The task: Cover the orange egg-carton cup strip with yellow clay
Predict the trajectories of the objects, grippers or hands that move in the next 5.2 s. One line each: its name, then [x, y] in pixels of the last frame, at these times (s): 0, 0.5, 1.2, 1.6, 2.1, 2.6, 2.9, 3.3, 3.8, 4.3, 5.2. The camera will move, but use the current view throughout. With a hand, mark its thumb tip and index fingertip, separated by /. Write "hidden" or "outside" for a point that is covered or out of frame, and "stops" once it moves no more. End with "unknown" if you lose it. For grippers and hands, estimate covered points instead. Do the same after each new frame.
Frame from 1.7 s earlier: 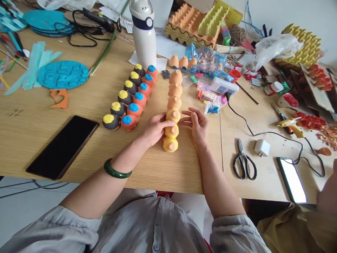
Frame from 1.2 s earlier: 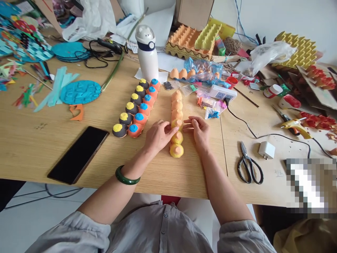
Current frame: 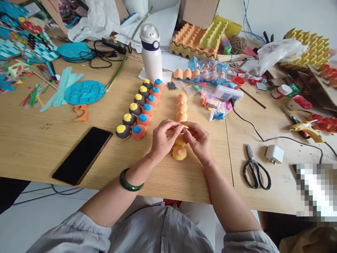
left hand: [183, 126]/[183, 129] [181, 124]/[183, 125] [186, 128]/[187, 125] [184, 128]/[186, 127] [182, 126]/[184, 126] [183, 126]/[183, 126] [183, 124]/[180, 129] [183, 123]/[180, 133] [185, 132]/[179, 123] [187, 134]/[181, 121] [178, 130]/[180, 122]
right hand: [183, 129]/[181, 124] [187, 125]/[184, 129] [187, 124]/[186, 134] [186, 125]/[184, 133] [185, 125]/[184, 130] [194, 122]/[193, 121] [184, 129]/[181, 125] [183, 129]/[182, 129] [187, 121]/[186, 126] [197, 114]/[195, 120] [221, 136]/[220, 141]

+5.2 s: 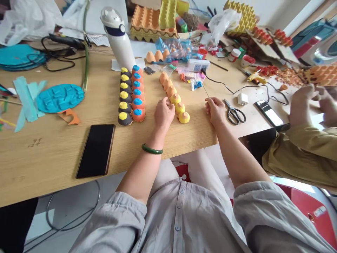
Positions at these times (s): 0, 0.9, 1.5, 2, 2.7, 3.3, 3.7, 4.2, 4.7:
orange egg-carton strip partly covered in yellow clay: [174, 97] [174, 97] [174, 97] [174, 97] [174, 97] [176, 96] [178, 89] [182, 88] [175, 90]
small piece of yellow clay: hidden hidden hidden hidden hidden hidden [189, 96] [197, 110] [197, 110]
left hand: [171, 106]/[171, 99] [168, 102]/[168, 99] [165, 103]/[162, 102] [166, 105]/[164, 104] [176, 87]/[171, 86] [179, 100]/[178, 95] [182, 93]/[179, 88] [184, 92]/[181, 88] [176, 93]/[173, 89]
right hand: [206, 97]/[207, 101] [204, 99]/[203, 103] [185, 91]/[182, 97] [187, 90]/[182, 97] [186, 89]/[184, 98] [185, 91]/[184, 95] [190, 92]/[189, 96] [193, 90]/[191, 94] [192, 95]/[191, 96]

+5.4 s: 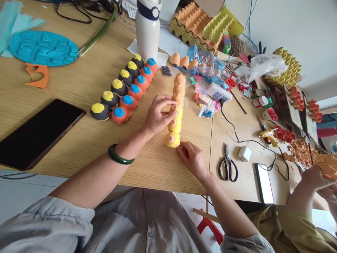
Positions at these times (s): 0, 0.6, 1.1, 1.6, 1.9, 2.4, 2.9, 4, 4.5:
orange egg-carton strip partly covered in yellow clay: [176, 110] [177, 111] [179, 118] stops
small piece of yellow clay: [190, 136] [191, 131] [191, 125] [189, 126] [188, 127] [189, 128] [190, 129] [195, 127] [193, 128]
left hand: [177, 113]/[177, 105] [178, 113]/[178, 106] [180, 123]/[183, 117] [189, 127]/[193, 127] [188, 123]/[189, 124] [185, 118]/[188, 120] [190, 127]/[192, 127] [178, 112]/[180, 112] [181, 115]/[179, 114]
right hand: [178, 148]/[178, 149] [192, 128]/[189, 130] [192, 124]/[189, 125] [190, 127]/[186, 128] [190, 127]/[187, 128] [192, 127]/[188, 128] [192, 128]/[186, 130] [196, 123]/[191, 130] [194, 125]/[190, 133]

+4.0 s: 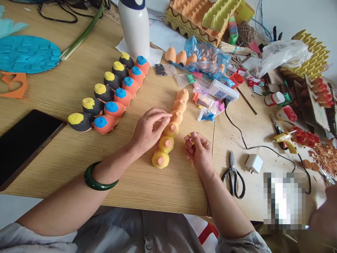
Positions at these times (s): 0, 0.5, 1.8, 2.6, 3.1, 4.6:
orange egg-carton strip partly covered in yellow clay: [173, 126] [173, 126] [171, 137] [176, 147] [176, 148] [174, 149]
small piece of yellow clay: [190, 136] [188, 137] hidden hidden [185, 137] [180, 136]
left hand: [169, 118]/[173, 117] [173, 121]/[173, 119] [176, 124]/[175, 113] [181, 139]/[187, 128] [182, 140]/[187, 128] [182, 131]/[184, 124]
right hand: [191, 131]/[186, 139] [188, 133]/[185, 142] [187, 135]/[185, 135] [182, 141]/[177, 138] [183, 139]/[180, 135] [183, 136]/[179, 134]

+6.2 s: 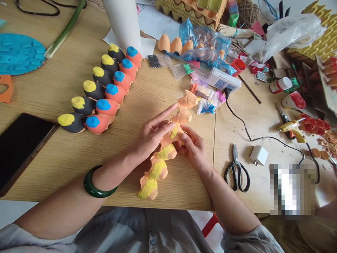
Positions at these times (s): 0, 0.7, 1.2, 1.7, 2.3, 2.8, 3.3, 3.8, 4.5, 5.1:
orange egg-carton strip partly covered in yellow clay: [170, 143] [173, 144] [175, 138] [170, 131] [170, 132] [169, 133] [171, 133] [173, 134] [178, 139] [175, 138]
small piece of yellow clay: hidden [185, 142] [188, 138] [193, 125] [189, 126] [195, 128] [189, 128] [186, 130] [181, 131] [181, 131]
left hand: [177, 122]/[177, 104] [182, 136]/[176, 103] [179, 127]/[178, 108] [168, 120]/[170, 109] [168, 120]/[169, 111] [168, 121]/[168, 113] [168, 121]/[170, 113] [176, 125]/[175, 109] [183, 133]/[175, 110] [181, 128]/[171, 111]
right hand: [181, 131]/[178, 127] [185, 127]/[176, 129] [188, 126]/[183, 124] [192, 126]/[191, 122] [191, 126]/[190, 124] [195, 123]/[190, 131] [191, 126]/[189, 129] [186, 129]/[188, 130] [183, 132]/[185, 135] [179, 133]/[181, 134]

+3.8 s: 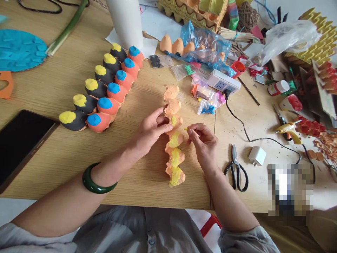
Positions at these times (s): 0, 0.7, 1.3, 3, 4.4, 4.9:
orange egg-carton strip partly covered in yellow clay: [174, 134] [179, 138] [176, 138] [174, 142] [181, 142] [178, 141]
left hand: [177, 125]/[176, 108] [184, 133]/[176, 110] [182, 128]/[172, 111] [185, 124]/[188, 123] [182, 134]/[179, 118] [181, 127]/[184, 117]
right hand: [187, 128]/[188, 130] [183, 132]/[185, 135] [180, 132]/[182, 133] [196, 129]/[189, 135] [189, 131]/[186, 135] [187, 131]/[185, 134]

